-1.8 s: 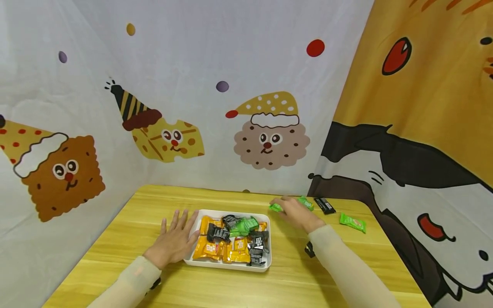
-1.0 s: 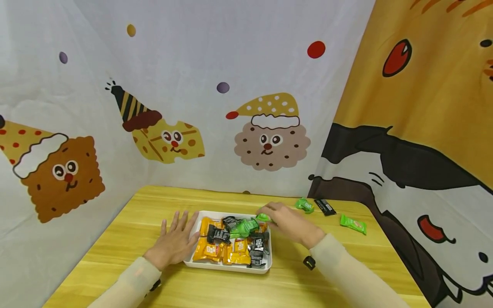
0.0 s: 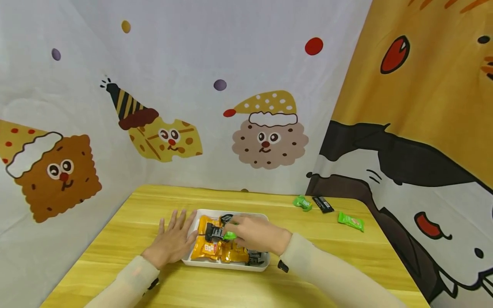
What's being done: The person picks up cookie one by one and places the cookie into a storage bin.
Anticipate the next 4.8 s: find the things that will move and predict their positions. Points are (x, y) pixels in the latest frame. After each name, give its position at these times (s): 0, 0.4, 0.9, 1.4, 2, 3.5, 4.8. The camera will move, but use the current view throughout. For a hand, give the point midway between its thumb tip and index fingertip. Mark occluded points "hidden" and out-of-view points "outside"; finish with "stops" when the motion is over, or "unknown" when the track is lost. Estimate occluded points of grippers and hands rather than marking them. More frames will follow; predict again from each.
darker green cookie packet: (303, 204) (303, 204) (303, 204) (303, 204) hidden (299, 205) (295, 210)
right hand: (230, 239) (226, 240) (233, 236) (256, 223) (286, 208) (298, 207) (294, 211)

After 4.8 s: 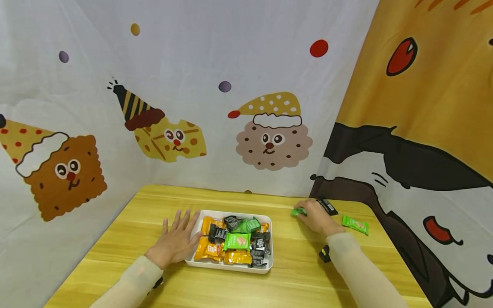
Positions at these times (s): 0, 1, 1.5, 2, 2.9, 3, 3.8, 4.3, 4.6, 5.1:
darker green cookie packet: (298, 212) (279, 217) (264, 229) (252, 246) (248, 256) stops
right hand: (298, 213) (277, 218) (261, 231) (250, 249) (247, 259) (247, 259) (257, 246) (275, 227) (289, 218) (304, 211)

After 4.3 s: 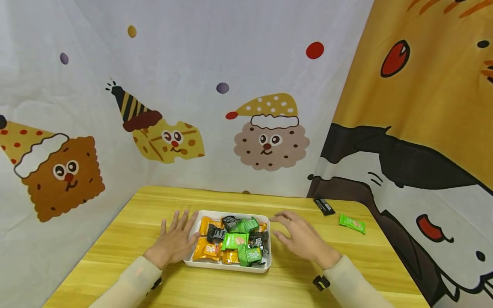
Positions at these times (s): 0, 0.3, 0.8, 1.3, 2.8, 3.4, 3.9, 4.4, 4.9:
black cookie packet: (324, 206) (324, 206) (324, 206) hidden (316, 214) (310, 217) (301, 215) (288, 214) (271, 218)
right hand: (273, 227) (286, 218) (301, 211) (314, 209) (315, 214) (310, 217) (298, 214) (286, 212) (268, 217)

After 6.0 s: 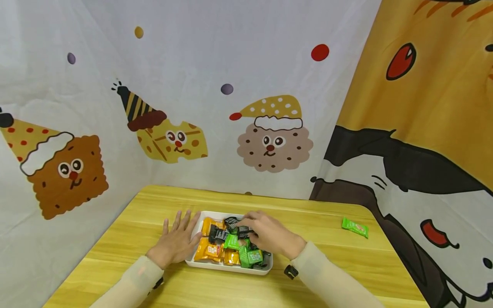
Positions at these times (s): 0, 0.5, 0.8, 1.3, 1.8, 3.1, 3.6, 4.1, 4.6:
light green cookie packet: (355, 227) (355, 227) (355, 227) (355, 227) (355, 227) (346, 225) (344, 225) (337, 225) (327, 224)
right hand: (244, 231) (256, 229) (269, 225) (295, 221) (321, 223) (346, 225) (345, 226) (338, 225) (326, 224)

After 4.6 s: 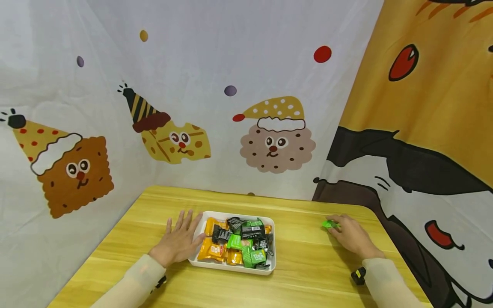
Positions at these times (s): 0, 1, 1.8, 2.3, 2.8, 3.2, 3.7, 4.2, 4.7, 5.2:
light green cookie packet: (330, 224) (299, 219) (271, 211) (254, 209) (238, 207) (227, 208) (214, 213) (211, 217) (212, 220) (216, 220)
right hand: (329, 225) (299, 220) (269, 213) (252, 211) (236, 210) (225, 210) (212, 216) (209, 219) (210, 217) (215, 217)

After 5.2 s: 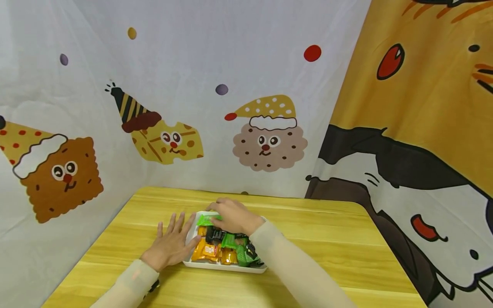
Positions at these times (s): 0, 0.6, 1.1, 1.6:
right hand: (208, 217) (243, 216) (274, 218) (295, 223)

